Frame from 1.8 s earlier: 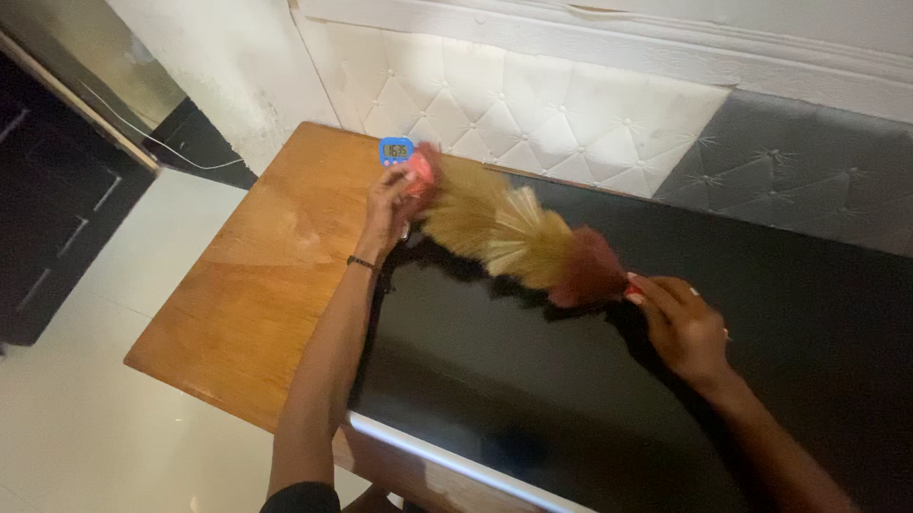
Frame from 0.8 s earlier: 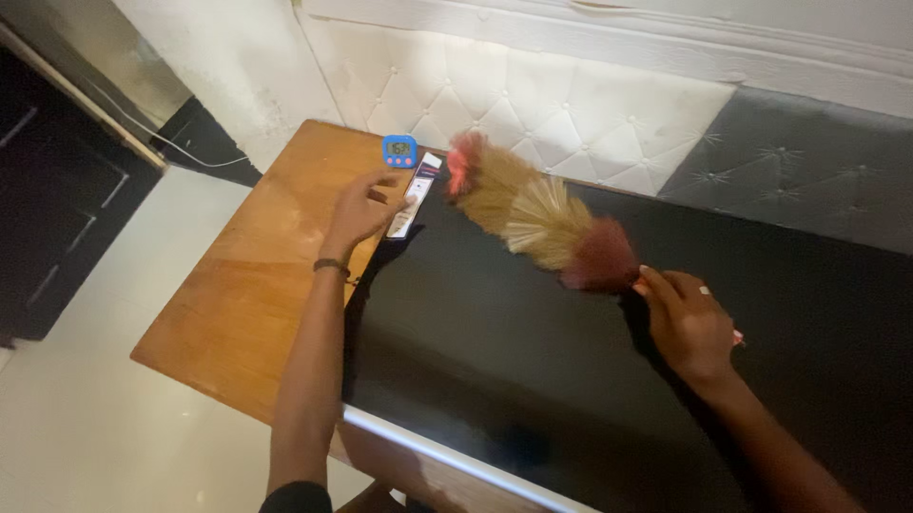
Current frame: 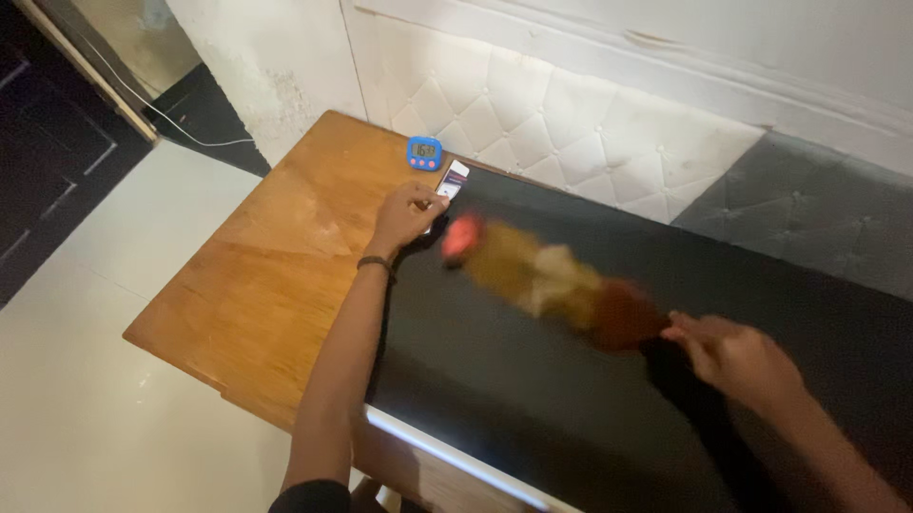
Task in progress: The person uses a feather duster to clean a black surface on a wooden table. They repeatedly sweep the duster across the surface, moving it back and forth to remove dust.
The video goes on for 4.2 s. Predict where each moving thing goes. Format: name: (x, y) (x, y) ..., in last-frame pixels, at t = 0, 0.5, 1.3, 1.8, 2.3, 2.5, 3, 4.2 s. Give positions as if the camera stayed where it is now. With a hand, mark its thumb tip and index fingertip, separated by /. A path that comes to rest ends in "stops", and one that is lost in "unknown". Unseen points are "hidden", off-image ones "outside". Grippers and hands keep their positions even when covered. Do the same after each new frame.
feather duster with red handle: (571, 291) (558, 273) (675, 281) (525, 245) (570, 311) (536, 304) (598, 312) (750, 396)
left hand: (446, 203)/(441, 203) (444, 204)/(438, 209) (457, 202)/(455, 190) (454, 196)/(445, 187) (458, 190)/(451, 185) (462, 183)/(458, 184) (479, 200)/(448, 191) (620, 362)/(654, 310)
right hand: (681, 342)/(670, 306) (654, 322)/(664, 337) (777, 351)/(772, 347) (589, 307)/(594, 293) (668, 376)/(667, 341) (621, 370)/(623, 335) (653, 412)/(670, 376) (788, 439)/(727, 417)

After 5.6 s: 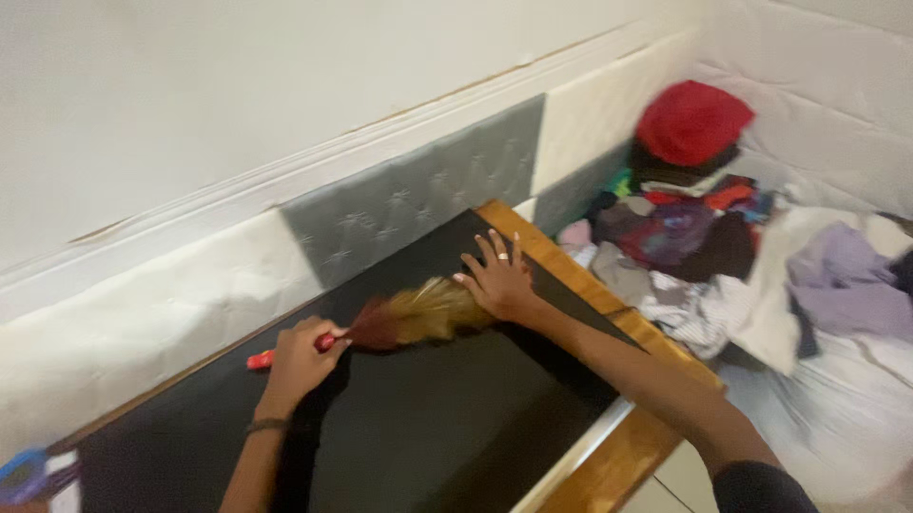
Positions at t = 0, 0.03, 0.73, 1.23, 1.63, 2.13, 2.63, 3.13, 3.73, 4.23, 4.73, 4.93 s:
feather duster with red handle: (417, 316) (408, 320) (347, 416) (333, 417) outside outside (457, 386) (360, 357) (208, 455) outside outside (278, 432)
left hand: (347, 343)/(340, 334) (338, 349)/(331, 339) (281, 491)/(268, 478) (246, 489)/(237, 478) outside outside (379, 431)/(378, 416) (301, 421)/(299, 404) (221, 511)/(211, 490) outside outside outside
right hand: (461, 278)/(467, 254) (458, 277)/(463, 254) (433, 259)/(433, 248) (441, 271)/(439, 259) (436, 279)/(437, 260) (437, 279)/(438, 263) (506, 225)/(478, 238) (504, 230)/(475, 246) (503, 233)/(476, 252) (489, 235)/(480, 250) (470, 264)/(472, 263) (458, 275)/(466, 270)

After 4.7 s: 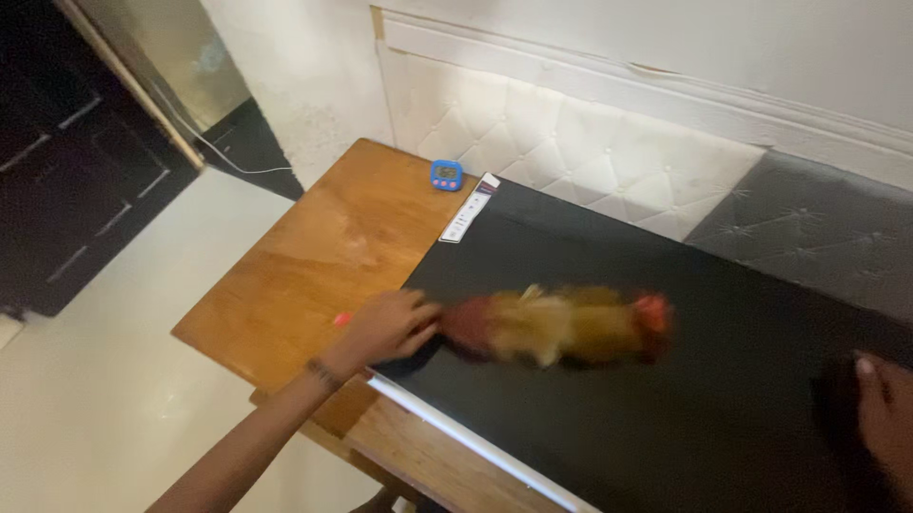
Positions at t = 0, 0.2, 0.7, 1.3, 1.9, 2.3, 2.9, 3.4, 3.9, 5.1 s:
feather duster with red handle: (528, 326) (580, 295) (634, 288) (613, 321) (580, 316) (593, 331) (638, 332) (579, 322) (603, 275) (606, 285)
left hand: (434, 331)/(434, 313) (497, 325)/(486, 315) (576, 255)/(572, 253) (468, 201)/(467, 194) (468, 200)/(463, 197) (497, 207)/(487, 198) (516, 219)/(514, 204) (473, 189)/(476, 189) (502, 211)/(500, 198) (508, 230)/(505, 226)
right hand: (865, 366)/(862, 366) (838, 360)/(850, 365) (613, 375)/(646, 330) (709, 380)/(724, 357) (707, 379)/(715, 353) (726, 402)/(723, 370) (770, 413)/(768, 381) (701, 368)/(693, 337) (697, 350)/(701, 331) (703, 355)/(705, 336)

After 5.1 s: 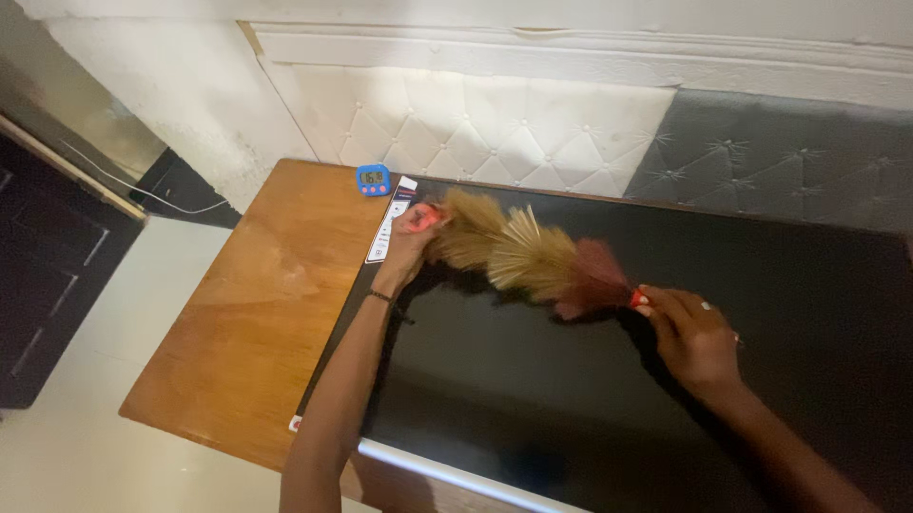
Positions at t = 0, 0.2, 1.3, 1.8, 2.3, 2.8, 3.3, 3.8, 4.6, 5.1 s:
feather duster with red handle: (542, 259) (519, 281) (550, 244) (506, 315) (521, 282) (569, 267) (860, 354) (581, 339) outside (734, 299)
left hand: (441, 222)/(437, 218) (378, 192)/(397, 187) (372, 202)/(375, 198) (385, 204)/(382, 199) (391, 213)/(391, 204) (427, 220)/(427, 207) (522, 192)/(512, 178) (523, 210)/(522, 189) (545, 212)/(548, 205) (684, 380)/(663, 364)
right hand: (646, 311)/(645, 291) (633, 328)/(627, 306) (651, 316)/(646, 301) (637, 329)/(629, 313) (639, 328)/(635, 304) (689, 339)/(674, 305) outside (697, 455)/(697, 423) outside (647, 400)/(638, 370)

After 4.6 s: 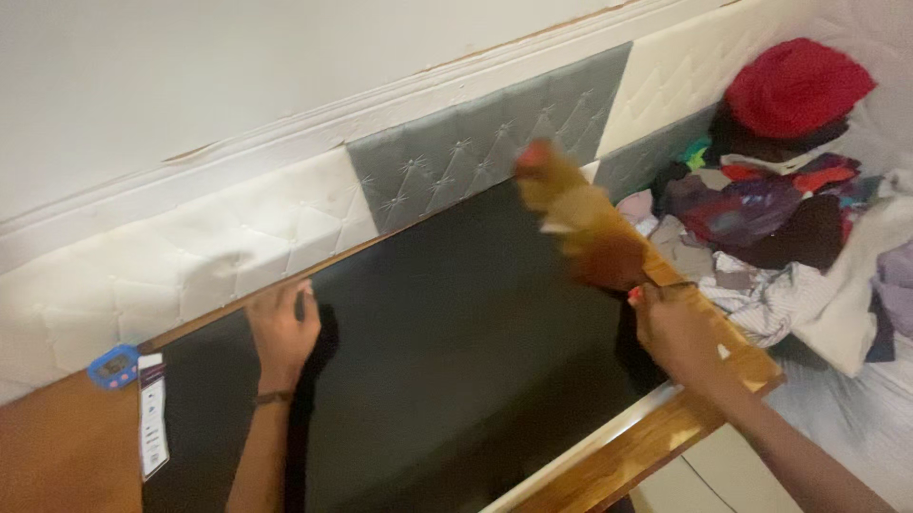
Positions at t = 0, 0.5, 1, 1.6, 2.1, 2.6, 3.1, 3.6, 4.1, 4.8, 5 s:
feather duster with red handle: (585, 228) (478, 266) (408, 296) (460, 254) (291, 370) (201, 466) (304, 442) (303, 366) (444, 239) (350, 305) (343, 324)
left hand: (311, 291)/(310, 284) (485, 346)/(474, 342) (378, 372)/(365, 370) (403, 301)/(400, 296) (219, 456)/(221, 443) outside outside (374, 378)/(374, 383) (191, 373)/(164, 378) (183, 369)/(190, 380) (182, 372)/(189, 382)
right hand: (636, 306)/(643, 294) (478, 379)/(462, 360) (629, 272)/(620, 262) (689, 301)/(682, 292) (525, 234)/(526, 231) (352, 314)/(351, 292) (386, 326)/(380, 311) (399, 410)/(368, 372) (527, 269)/(522, 243) (445, 298)/(431, 282) (441, 293)/(424, 275)

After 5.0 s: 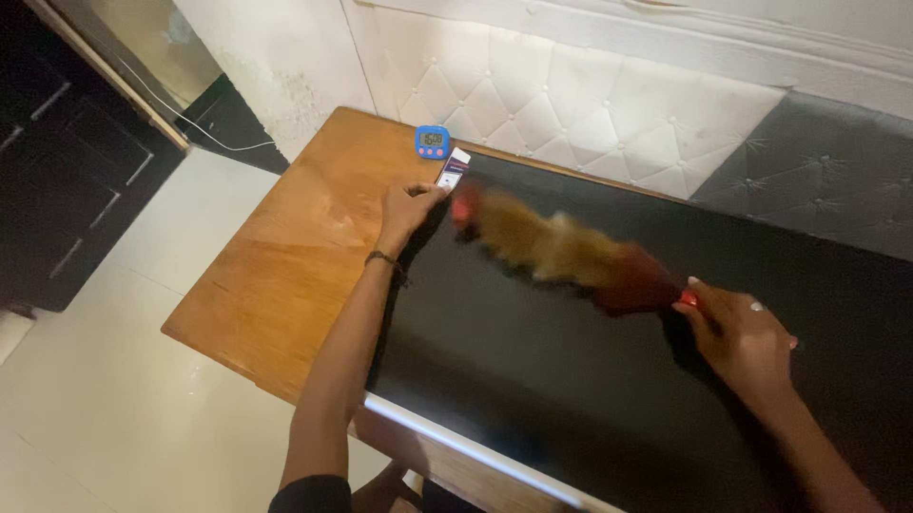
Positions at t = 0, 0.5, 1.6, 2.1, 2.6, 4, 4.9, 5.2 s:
feather duster with red handle: (575, 256) (580, 251) (541, 234) (554, 232) (584, 254) (520, 350) (525, 294) (515, 327)
left hand: (444, 188)/(440, 197) (439, 188)/(437, 189) (447, 194)/(445, 186) (447, 193)/(446, 189) (438, 197)/(441, 177) (429, 197)/(433, 181) (419, 200)/(426, 188) (443, 201)/(436, 198)
right hand: (690, 315)/(692, 284) (689, 310)/(707, 282) (651, 317)/(656, 288) (667, 301)/(663, 278) (701, 340)/(699, 309) (673, 380)/(658, 345) (659, 346)/(656, 313) (660, 350)/(645, 319)

